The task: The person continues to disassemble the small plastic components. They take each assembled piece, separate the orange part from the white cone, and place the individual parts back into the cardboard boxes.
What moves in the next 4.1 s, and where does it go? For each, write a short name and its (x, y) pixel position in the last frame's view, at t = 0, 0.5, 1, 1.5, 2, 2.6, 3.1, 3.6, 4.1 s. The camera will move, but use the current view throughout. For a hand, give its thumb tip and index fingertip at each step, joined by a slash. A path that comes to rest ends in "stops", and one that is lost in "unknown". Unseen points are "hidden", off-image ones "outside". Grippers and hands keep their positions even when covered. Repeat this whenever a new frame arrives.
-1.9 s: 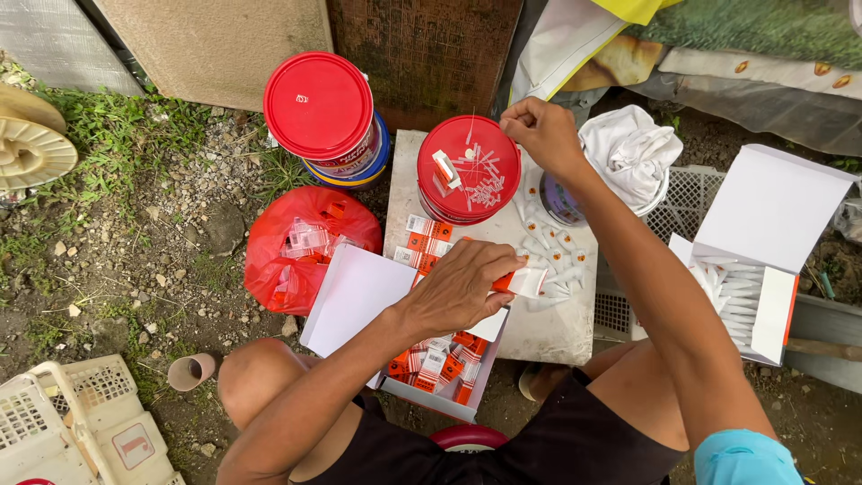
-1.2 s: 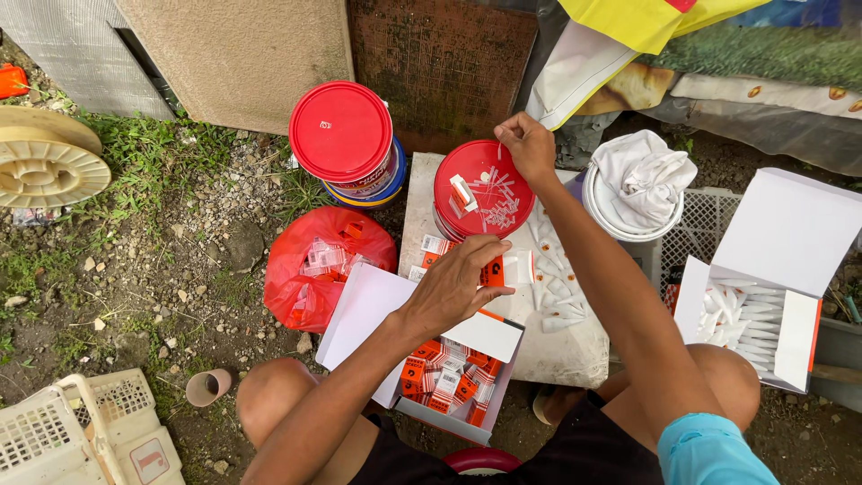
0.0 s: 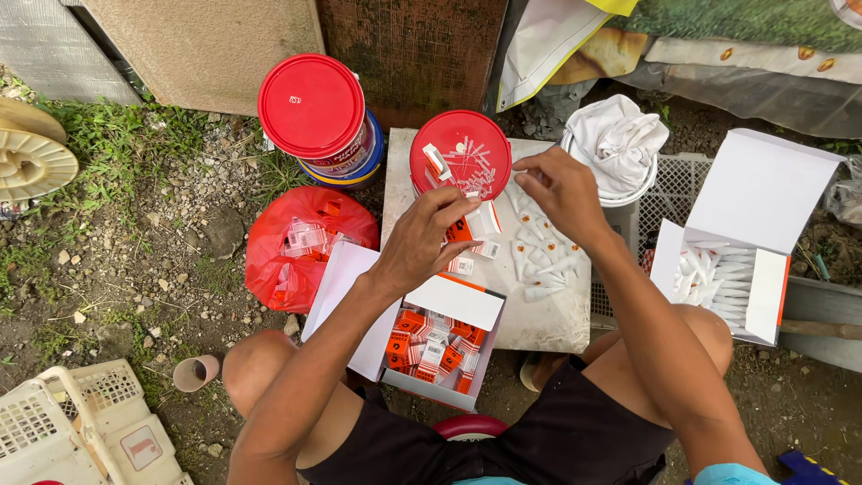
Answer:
small orange glue carton: (469, 226) (458, 228) (465, 238) (459, 230) (452, 228) (456, 235) (452, 216) (459, 214) (452, 219)
left hand: (476, 236)/(478, 198) (460, 236)/(465, 201) (460, 240)/(472, 214) (463, 237)/(468, 210) (466, 238)/(465, 210) (479, 240)/(474, 207) (468, 228)/(451, 188) (469, 229)/(461, 185) (459, 227)/(460, 205)
right hand: (518, 178)/(518, 165) (493, 184)/(490, 175) (489, 183)/(493, 177) (466, 237)/(470, 231) (475, 231)/(479, 226) (483, 227)/(483, 205) (469, 207)/(476, 193) (481, 199)/(485, 194) (468, 229)/(464, 215)

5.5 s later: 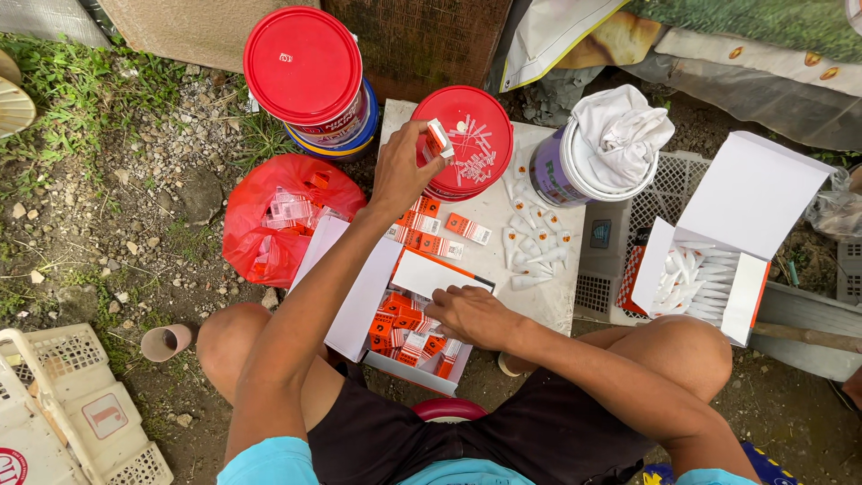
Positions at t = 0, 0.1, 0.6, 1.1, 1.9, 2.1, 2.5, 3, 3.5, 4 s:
small orange glue carton: (436, 140) (437, 142) (455, 198) (444, 205) (459, 204) (458, 200) (460, 191) (456, 193) (459, 214) (467, 219)
left hand: (448, 159)/(431, 127) (446, 159)/(433, 131) (457, 216)/(453, 179) (467, 227)/(465, 191) (467, 225)/(469, 179) (473, 221)/(475, 174) (465, 217)/(457, 164) (441, 201)/(446, 169) (454, 210)/(459, 182) (461, 218)/(460, 189)
right hand: (442, 328)/(437, 319) (444, 308)/(442, 298) (463, 223)/(462, 213) (469, 224)/(458, 216) (475, 211)/(477, 194) (477, 205)/(476, 191) (480, 211)/(475, 184) (471, 217)/(472, 182) (463, 235)/(461, 193) (458, 243)/(474, 199)

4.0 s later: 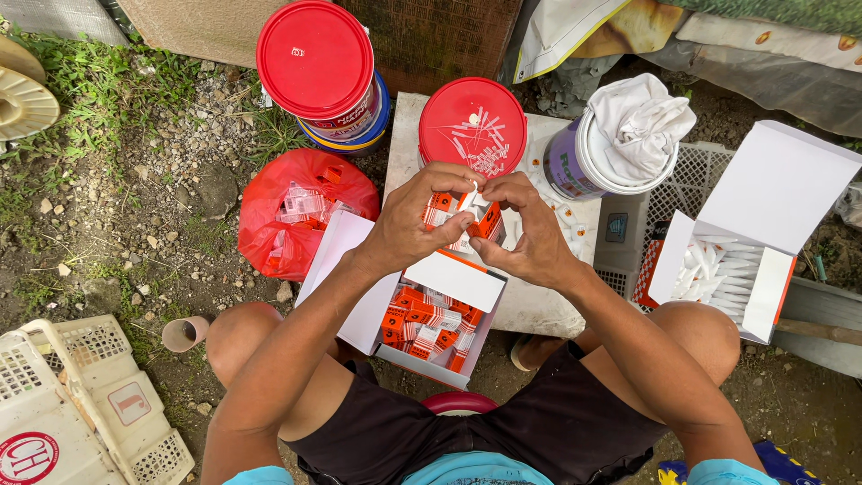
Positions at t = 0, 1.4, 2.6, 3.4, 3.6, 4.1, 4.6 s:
small orange glue carton: (481, 214) (483, 196) (484, 203) (478, 208) (475, 207) stops
left hand: (474, 213)/(473, 184) (470, 199)/(443, 180) (483, 218)/(477, 183) (481, 215)/(483, 189) (474, 213)/(470, 187) (479, 211)/(481, 176) (473, 202)/(475, 188)
right hand: (471, 239)/(488, 194) (477, 215)/(491, 182) (516, 182)/(521, 156) (501, 202)/(506, 185) (503, 205)/(496, 193) (500, 203)/(498, 193) (481, 213)/(483, 194)

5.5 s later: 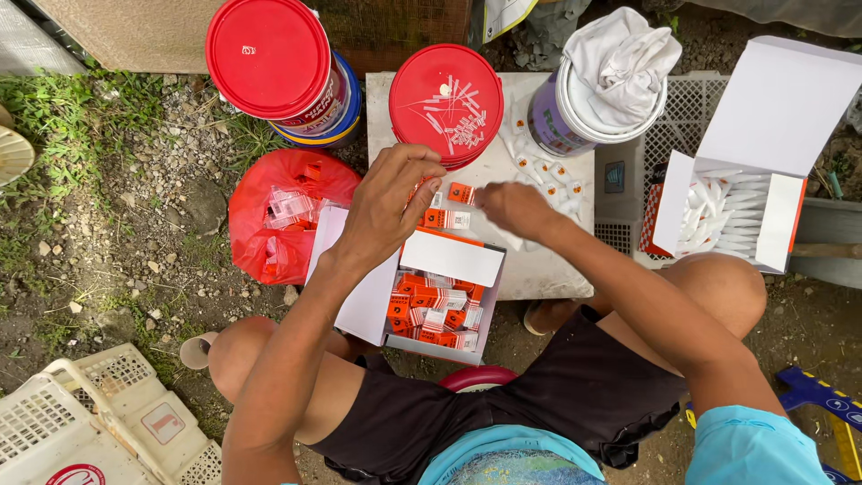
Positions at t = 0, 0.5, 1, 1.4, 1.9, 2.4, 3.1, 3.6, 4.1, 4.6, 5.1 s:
small orange glue carton: (422, 191) (434, 249) (441, 284) hidden hidden hidden hidden hidden hidden hidden hidden
white cone-tipped glue bottle: hidden hidden hidden hidden hidden hidden hidden (521, 189) (521, 189) (522, 185) (477, 188)
left hand: (436, 178)/(443, 174) (443, 190)/(446, 183) (446, 292)/(452, 277) (437, 329)/(453, 301) (423, 297)/(435, 254) (427, 300)/(447, 280) (447, 250)/(442, 238) (452, 269)/(454, 245) (451, 263)/(455, 241) (454, 260)/(460, 240) (465, 223)/(460, 188)
right hand: (487, 209)/(481, 206) (510, 214)/(513, 188) (515, 207)/(517, 197) (487, 262)/(476, 251) (492, 285)/(473, 248) (498, 253)/(482, 219) (499, 236)/(485, 218) (509, 240)/(506, 234) (543, 220)/(546, 218) (525, 201)/(527, 194) (502, 192)/(505, 181)

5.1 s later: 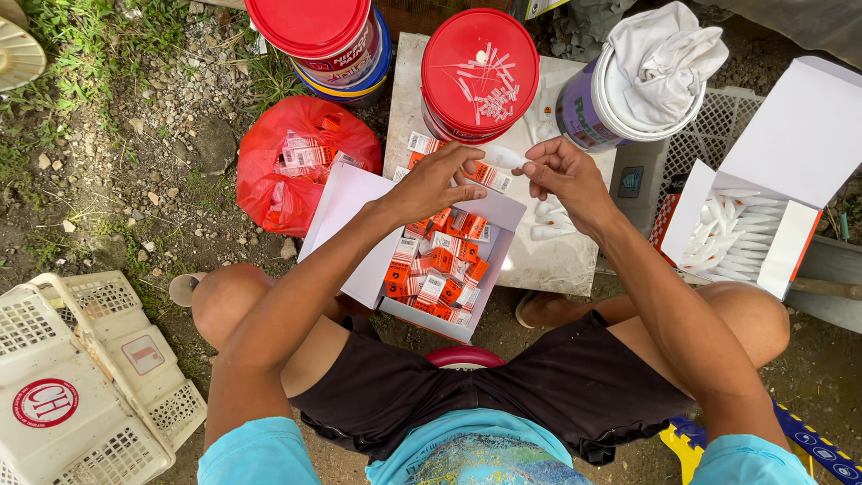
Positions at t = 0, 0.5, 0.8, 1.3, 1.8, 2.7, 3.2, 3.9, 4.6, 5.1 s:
white cone-tipped glue bottle: (501, 158) (491, 175) (483, 148) (455, 118) (468, 126) (491, 140) (463, 134) (468, 139) (429, 114) (423, 74)
white cloth rag: (667, 61) (667, 61) (655, 52) (762, 26) (467, 154) (503, 158) (490, 135) (505, 166) (485, 196) (514, 192)
left hand: (482, 192)/(483, 157) (483, 185)/(482, 171) (476, 162)/(486, 137) (471, 139)/(466, 120) (483, 153)/(505, 142) (481, 151)/(475, 137) (458, 149)/(460, 139) (453, 137)/(480, 150) (410, 109)/(443, 124) (426, 96)/(438, 64)
right hand: (526, 167)/(529, 156) (528, 146)/(526, 140) (649, 69)/(696, 20) (861, 20)/(849, 8) (457, 192)/(479, 126) (486, 168)/(499, 116) (467, 160)/(483, 141) (503, 125)/(498, 122) (476, 188)/(474, 172) (508, 175)/(503, 160)

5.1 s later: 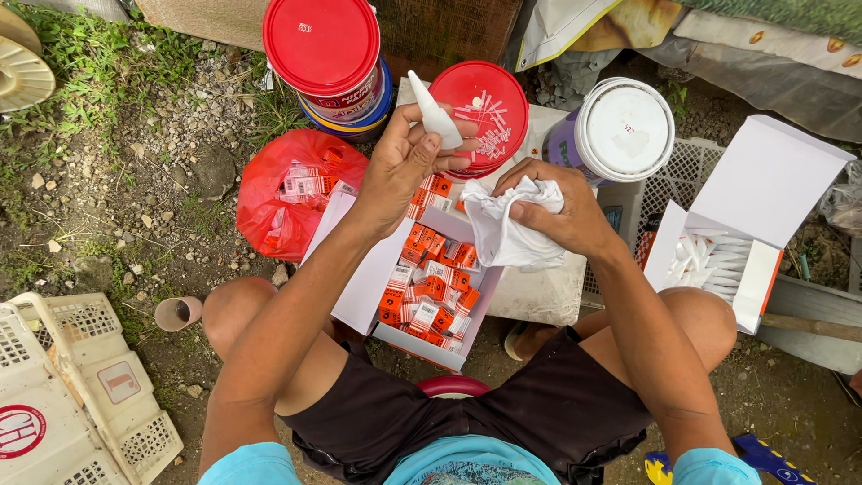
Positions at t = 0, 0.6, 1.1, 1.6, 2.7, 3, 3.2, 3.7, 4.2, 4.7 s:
white cone-tipped glue bottle: (435, 116) (463, 137) (458, 155) (459, 157) (481, 157) (492, 171) (500, 181) (473, 158) (464, 147) (495, 155)
white cloth rag: (512, 222) (497, 182) (497, 197) (494, 205) (498, 210) (507, 211) (512, 210) (498, 211) (497, 200) (501, 199)
left hand: (437, 134)/(448, 108) (471, 168)/(472, 169) (462, 169)/(456, 167) (471, 177)/(467, 175) (464, 177)/(475, 165) (492, 205)/(493, 173) (493, 207)/(499, 180) (466, 176)/(478, 173) (460, 167)/(465, 164) (474, 192)/(488, 179)
right hand: (509, 207)/(503, 194) (482, 199)/(504, 149) (506, 181)/(521, 154) (476, 205)/(498, 169) (490, 182)/(493, 171) (494, 190)/(501, 172) (495, 185)/(503, 180) (479, 196)/(492, 163) (500, 183)/(499, 161) (502, 169)/(509, 167)

